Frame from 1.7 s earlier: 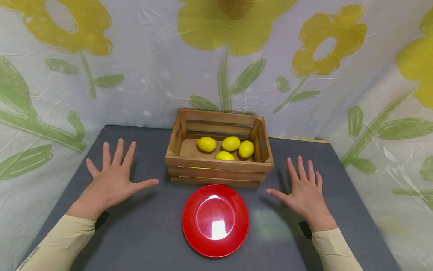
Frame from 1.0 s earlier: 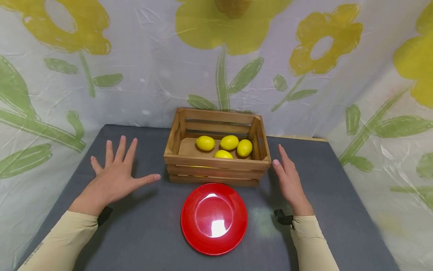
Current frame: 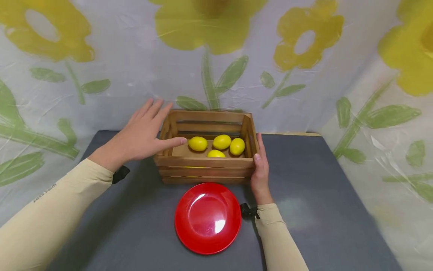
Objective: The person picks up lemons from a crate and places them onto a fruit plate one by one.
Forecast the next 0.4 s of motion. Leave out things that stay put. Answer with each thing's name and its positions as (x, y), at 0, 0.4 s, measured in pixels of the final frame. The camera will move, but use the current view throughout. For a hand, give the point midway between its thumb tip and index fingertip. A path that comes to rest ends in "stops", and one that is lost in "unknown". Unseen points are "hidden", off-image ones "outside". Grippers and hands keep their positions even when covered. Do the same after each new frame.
left hand: (175, 122) (194, 120)

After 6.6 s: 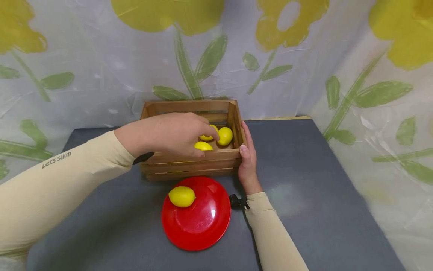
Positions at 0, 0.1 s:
left hand: (205, 151) (206, 141)

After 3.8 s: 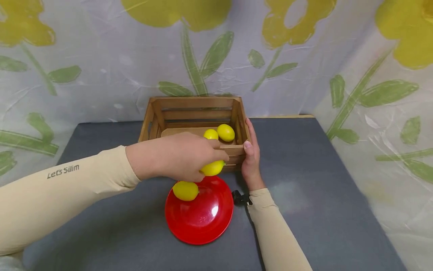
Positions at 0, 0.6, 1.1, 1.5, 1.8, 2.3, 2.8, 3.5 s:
yellow lemon: (212, 166) (217, 189) (214, 191) (212, 191) (212, 191) (212, 191) (212, 187) (212, 187)
left hand: (210, 171) (212, 192) (209, 195) (208, 194) (207, 194) (207, 195) (214, 186) (223, 126)

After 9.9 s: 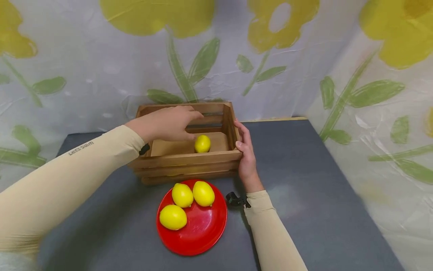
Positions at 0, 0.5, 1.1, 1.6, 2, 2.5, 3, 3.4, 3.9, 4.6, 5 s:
yellow lemon: (202, 144) (202, 144) (204, 145) (206, 145) (208, 134) (201, 132) (199, 142) (194, 176) (194, 222) (193, 236) (192, 237)
left hand: (196, 129) (205, 140) (205, 145) (207, 147) (208, 138) (203, 134) (202, 147) (198, 181) (194, 227) (190, 242) (189, 243)

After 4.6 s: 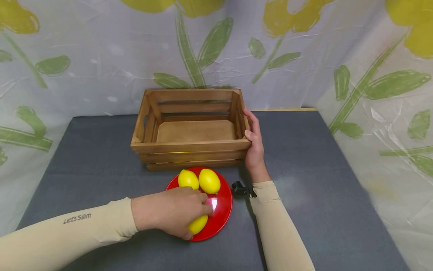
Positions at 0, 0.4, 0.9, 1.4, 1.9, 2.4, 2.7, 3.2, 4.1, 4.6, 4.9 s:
left hand: (196, 230) (195, 230) (195, 228) (198, 194) (196, 135) (192, 130) (191, 138) (189, 144) (186, 152) (189, 144) (191, 140)

